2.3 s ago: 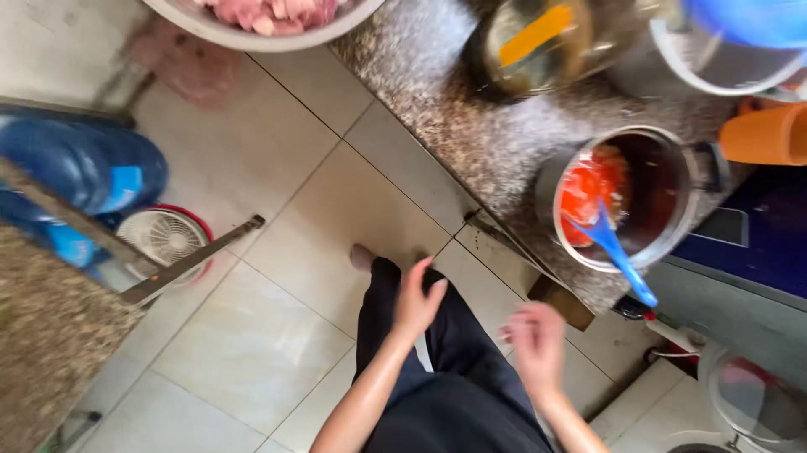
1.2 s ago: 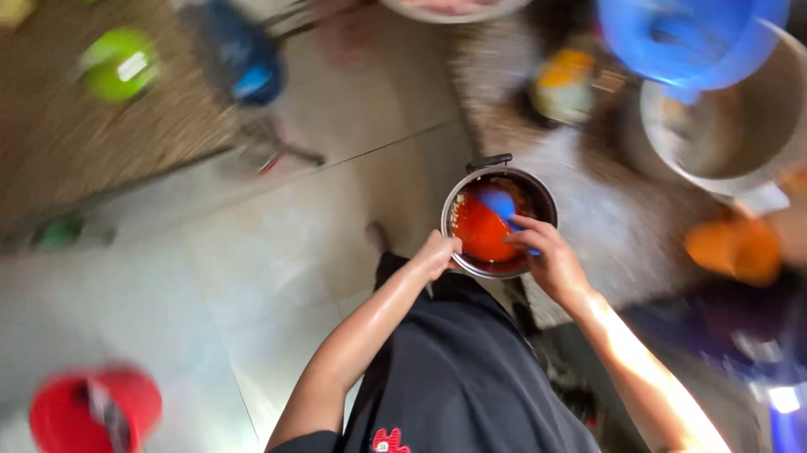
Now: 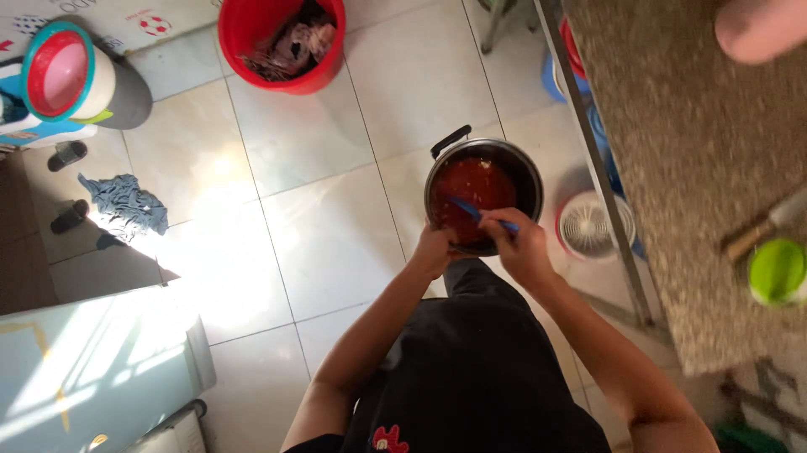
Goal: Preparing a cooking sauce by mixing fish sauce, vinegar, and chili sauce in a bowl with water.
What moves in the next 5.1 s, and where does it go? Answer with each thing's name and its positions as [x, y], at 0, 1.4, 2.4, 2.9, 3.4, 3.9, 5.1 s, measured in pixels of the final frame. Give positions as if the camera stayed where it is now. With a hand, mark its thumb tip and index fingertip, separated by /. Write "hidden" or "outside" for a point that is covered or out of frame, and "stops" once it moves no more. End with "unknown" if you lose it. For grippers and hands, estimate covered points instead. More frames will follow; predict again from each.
steel pot with black handles: [484, 198] outside outside outside outside outside outside
blue plastic spoon: [480, 215] outside outside stops
left hand: [457, 237]/[455, 209] outside outside outside outside outside outside
right hand: [491, 219]/[489, 216] outside outside outside outside outside outside

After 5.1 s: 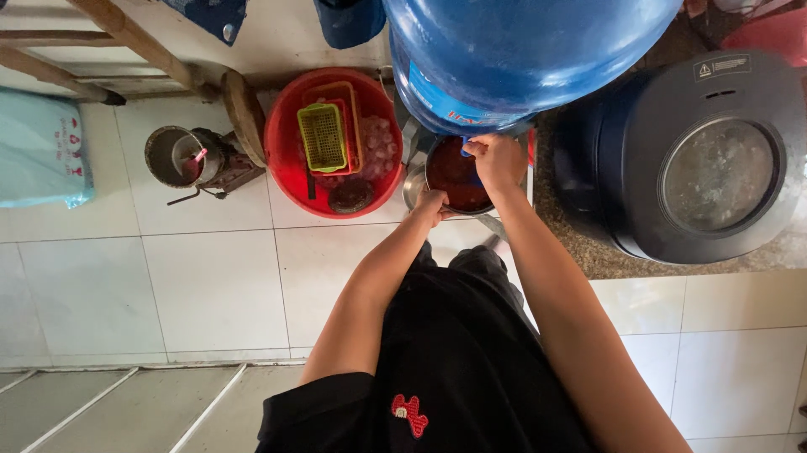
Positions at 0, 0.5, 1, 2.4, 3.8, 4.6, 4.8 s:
steel pot with black handles: [462, 175] [454, 175] [457, 175] [449, 186] [582, 274] [688, 232] [698, 239]
blue plastic spoon: [477, 180] [477, 180] [477, 180] [477, 180] [710, 348] outside [802, 301]
left hand: [447, 201]/[440, 178] [439, 203]/[430, 181] [441, 203]/[431, 176] [430, 218]/[421, 195] [544, 296]/[538, 262] [648, 251]/[643, 246] [657, 243]/[653, 250]
right hand: [467, 144]/[474, 141] [468, 146]/[476, 142] [470, 146]/[476, 141] [470, 158]/[479, 146] [655, 323]/[649, 316] [787, 292]/[786, 287] [738, 287]/[736, 281]

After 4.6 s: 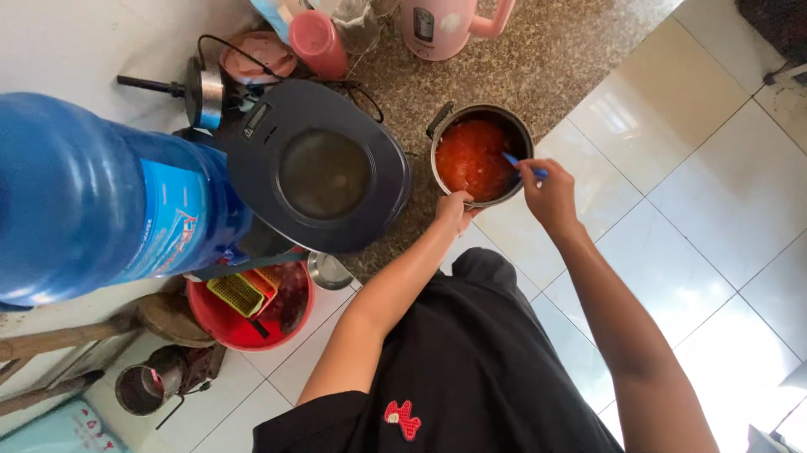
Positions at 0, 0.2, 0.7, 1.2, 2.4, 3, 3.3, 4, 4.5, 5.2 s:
blue plastic spoon: [521, 166] [501, 184] [518, 149] [477, 149] [482, 149] [496, 185] [480, 152] [484, 188] [505, 153] [493, 191]
left hand: [469, 193]/[469, 190] [461, 188]/[471, 190] [444, 179]/[430, 159] [448, 193]/[432, 169] stops
right hand: [522, 166]/[521, 163] [505, 185]/[501, 182] [515, 156]/[513, 154] [480, 163]/[475, 156] [488, 166]/[481, 158] [503, 202]/[496, 196] [493, 170]/[483, 165] [488, 197]/[484, 192] [510, 167]/[505, 161] [500, 207]/[495, 202]

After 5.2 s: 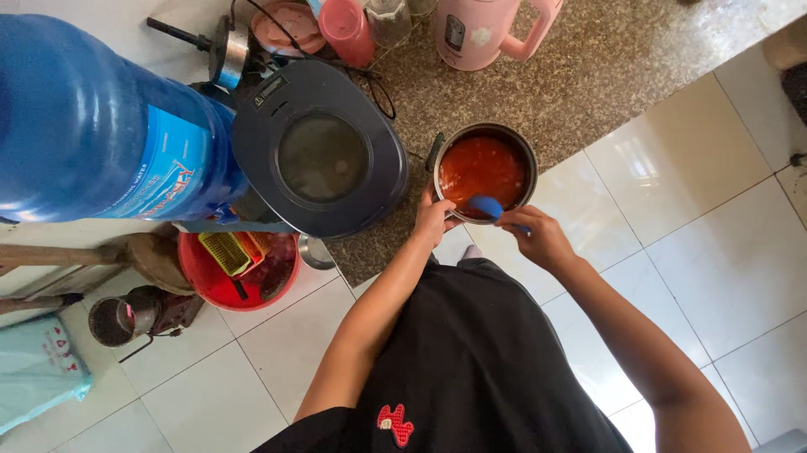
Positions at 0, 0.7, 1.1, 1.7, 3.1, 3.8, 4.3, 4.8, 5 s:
blue plastic spoon: [498, 213] [519, 191] [478, 212] [495, 170] [501, 205] [517, 172] [478, 208] [488, 181] [513, 170]
right hand: [504, 228]/[499, 222] [522, 199]/[522, 194] [485, 222]/[481, 216] [499, 183]/[496, 176] [503, 209]/[502, 205] [517, 180]/[515, 175] [484, 223]/[480, 217] [495, 203]/[488, 197] [515, 185]/[512, 182]

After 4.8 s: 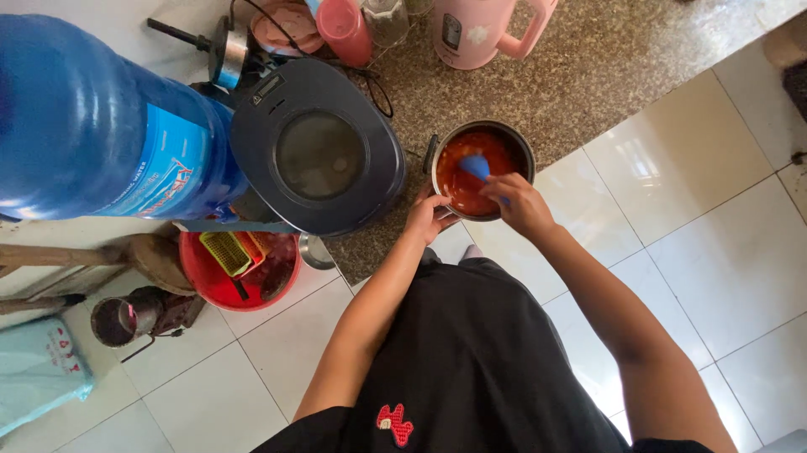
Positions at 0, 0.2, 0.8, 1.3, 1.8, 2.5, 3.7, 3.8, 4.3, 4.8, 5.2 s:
steel pot with black handles: [482, 170] [481, 169] [482, 167] [480, 166] [480, 167] [484, 166] [483, 170] [482, 171] [469, 195] [389, 274] [309, 298]
blue plastic spoon: [484, 175] [510, 164] [503, 198] [501, 159] [482, 210] [521, 163] [480, 167] [470, 184] [486, 208] [426, 245] [363, 288]
left hand: [445, 200]/[437, 175] [445, 200]/[436, 174] [446, 198]/[436, 174] [446, 197]/[440, 177] [438, 173]/[424, 146] [463, 200]/[457, 190] [461, 208]/[466, 199] [460, 211]/[466, 204] [446, 237]/[451, 226] [384, 338]/[376, 309] [326, 355]/[309, 334]
right hand: [491, 197]/[484, 192] [512, 179]/[509, 177] [538, 203]/[529, 199] [503, 173]/[500, 165] [491, 225]/[485, 220] [527, 174]/[522, 169] [489, 188]/[484, 183] [481, 203]/[475, 197] [498, 227]/[492, 223] [430, 263]/[425, 260] [356, 297]/[350, 299]

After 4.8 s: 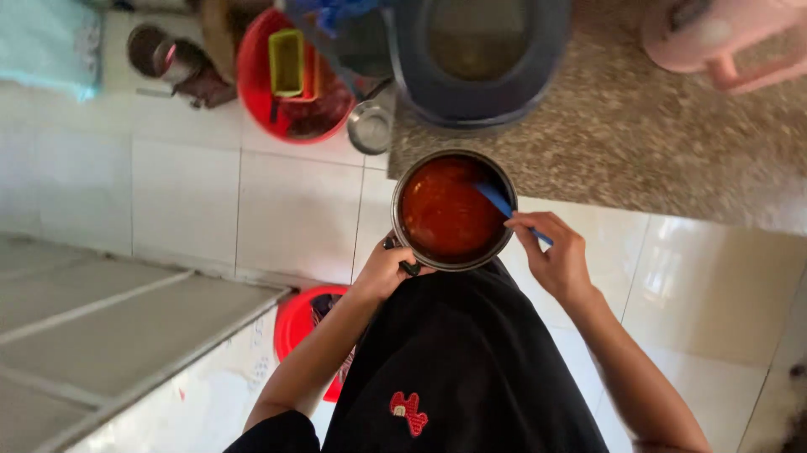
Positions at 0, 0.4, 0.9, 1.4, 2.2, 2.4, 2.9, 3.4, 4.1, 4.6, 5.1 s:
steel pot with black handles: [454, 210] [372, 178] [364, 138] [384, 113] [387, 102] [384, 102] [379, 107] [347, 152] [547, 227] [719, 373] outside
blue plastic spoon: [508, 210] [418, 206] [379, 93] [379, 93] [379, 93] [379, 93] [379, 93] [366, 155] [597, 260] [743, 389] outside
left hand: [411, 258]/[419, 231] [352, 236]/[349, 208] [350, 182]/[349, 164] [370, 150]/[369, 136] [371, 133]/[370, 112] [368, 133]/[366, 110] [360, 144]/[360, 126] [319, 195]/[321, 174] [491, 247]/[509, 233] [662, 357]/[673, 352] outside
right hand: [516, 227]/[514, 221] [419, 208]/[412, 205] [379, 124]/[380, 103] [366, 60]/[376, 55] [374, 55]/[381, 57] [373, 55]/[382, 56] [376, 57]/[384, 53] [377, 159]/[387, 149] [592, 280]/[593, 274] [753, 423]/[749, 415] outside

